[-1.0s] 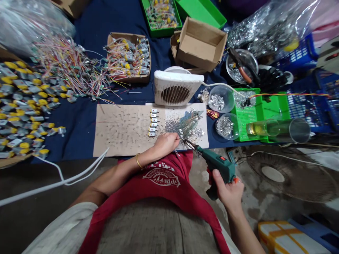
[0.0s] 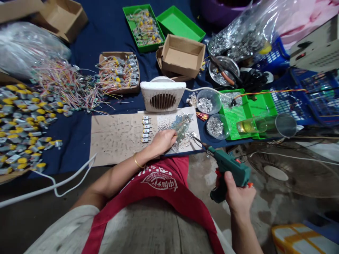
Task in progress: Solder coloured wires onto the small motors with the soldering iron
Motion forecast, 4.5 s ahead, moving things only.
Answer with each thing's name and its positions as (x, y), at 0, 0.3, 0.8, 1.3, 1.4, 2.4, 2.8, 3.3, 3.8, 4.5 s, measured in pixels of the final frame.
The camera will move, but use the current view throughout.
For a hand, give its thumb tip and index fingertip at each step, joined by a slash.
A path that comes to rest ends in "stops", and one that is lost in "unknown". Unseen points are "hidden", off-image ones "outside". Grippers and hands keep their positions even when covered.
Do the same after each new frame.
green soldering gun: (229, 167) (214, 160) (206, 158) (203, 160) (200, 159) (196, 157) (195, 157) (188, 156) (192, 158) (194, 156)
left hand: (175, 137)/(175, 138) (167, 139)/(167, 139) (165, 140)/(168, 138) (164, 141)/(164, 143) stops
right hand: (223, 169)/(221, 174) (210, 165)/(209, 170) (201, 163)/(201, 170) (199, 165)/(200, 173) (196, 165)/(197, 173) (191, 163)/(196, 174) (190, 162)/(195, 173) (181, 161)/(184, 164) (186, 164)/(193, 176) (187, 161)/(191, 168)

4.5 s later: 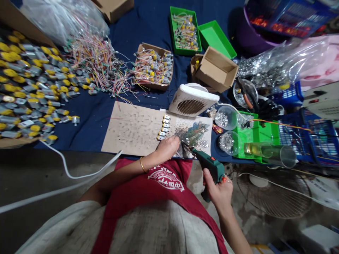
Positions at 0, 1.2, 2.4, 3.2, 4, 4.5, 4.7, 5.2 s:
green soldering gun: (210, 164) (216, 169) (219, 172) (227, 177) (218, 174) (218, 172) stops
thin coloured wire: (181, 142) (181, 142) (181, 142) (181, 152) (186, 148) stops
left hand: (178, 142)/(176, 144) (177, 142)/(176, 145) (178, 146)/(180, 144) (182, 148)/(181, 151) stops
right hand: (204, 168)/(204, 175) (211, 173)/(209, 185) (214, 175)/(211, 184) (221, 182)/(214, 186) (215, 178)/(212, 190) (214, 177)/(213, 191) (214, 176)/(213, 191) (211, 176)/(212, 189)

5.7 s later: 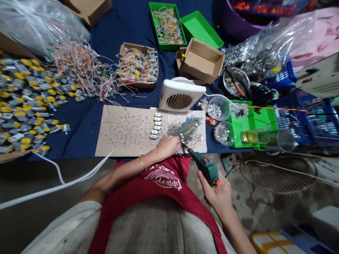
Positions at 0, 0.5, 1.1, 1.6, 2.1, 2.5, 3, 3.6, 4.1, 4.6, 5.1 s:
green soldering gun: (205, 166) (215, 166) (219, 166) (227, 168) (236, 168) (204, 151) (203, 154) (200, 156) (198, 156) (197, 155) (191, 160)
thin coloured wire: (181, 143) (181, 142) (181, 142) (181, 142) (164, 141) (158, 142) (150, 144) (151, 144) (151, 138) (153, 137) (155, 142)
left hand: (177, 143)/(177, 145) (177, 143)/(178, 145) (177, 143)/(178, 145) (177, 143)/(178, 145) (164, 142)/(162, 145) (144, 150)/(145, 150) (149, 147)/(149, 150) (146, 148)/(151, 150) (148, 148)/(146, 151) (153, 139)/(152, 142) (153, 143)/(153, 147)
right hand: (202, 170)/(202, 174) (210, 171)/(211, 183) (213, 170)/(211, 182) (224, 172)/(215, 179) (228, 171)/(222, 173) (198, 158)/(199, 157) (197, 161)/(196, 162) (195, 164)/(195, 169) (194, 166)/(194, 170) (193, 163)/(193, 171) (187, 168)/(189, 175)

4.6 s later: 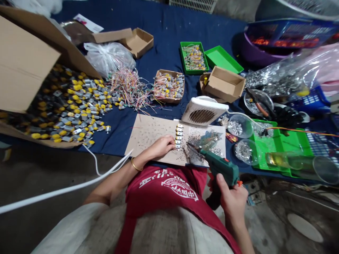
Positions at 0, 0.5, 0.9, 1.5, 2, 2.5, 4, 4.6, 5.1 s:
green soldering gun: (220, 167) (213, 171) (210, 170) (206, 170) (208, 166) (207, 162) (212, 159) (213, 161) (220, 166)
thin coloured wire: (175, 145) (176, 149) (175, 149) (175, 148) (175, 147) (175, 147) (175, 146) (175, 146) (172, 151)
right hand: (217, 173)/(214, 183) (210, 177)/(210, 186) (207, 176)/(211, 188) (203, 176)/(206, 187) (204, 171)/(207, 185) (203, 166)/(208, 181) (206, 164)/(213, 181) (208, 166)/(213, 182) (216, 171)/(216, 187)

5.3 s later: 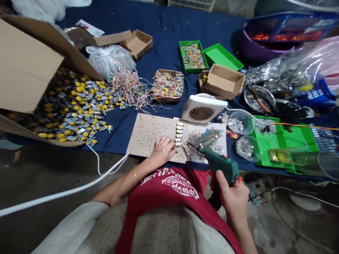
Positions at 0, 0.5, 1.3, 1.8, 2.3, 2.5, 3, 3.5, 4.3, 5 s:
green soldering gun: (220, 163) (209, 169) (204, 168) (202, 168) (200, 170) (202, 170) (202, 169) (201, 169) (200, 168) (204, 168)
right hand: (216, 169)/(214, 183) (205, 175)/(204, 181) (200, 174)/(200, 176) (200, 175)/(199, 175) (198, 178)/(198, 175) (201, 177)/(201, 178) (201, 176)/(201, 180) (199, 176)/(199, 178) (199, 176)/(199, 177) (202, 175)/(202, 178)

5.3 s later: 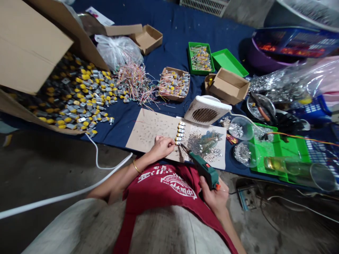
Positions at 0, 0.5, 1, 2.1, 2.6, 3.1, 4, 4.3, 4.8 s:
green soldering gun: (204, 169) (213, 167) (221, 164) hidden hidden hidden (235, 168) (231, 165) (227, 165)
left hand: (172, 145)/(173, 147) (171, 154)/(172, 139) (173, 144)/(172, 145) (173, 65)/(173, 65) (127, 111)/(128, 108) (131, 105)/(130, 103) (165, 141)/(164, 139) (173, 145)/(172, 145) (170, 145)/(171, 148)
right hand: (202, 175)/(201, 176) (210, 174)/(208, 179) (217, 169)/(214, 176) unknown

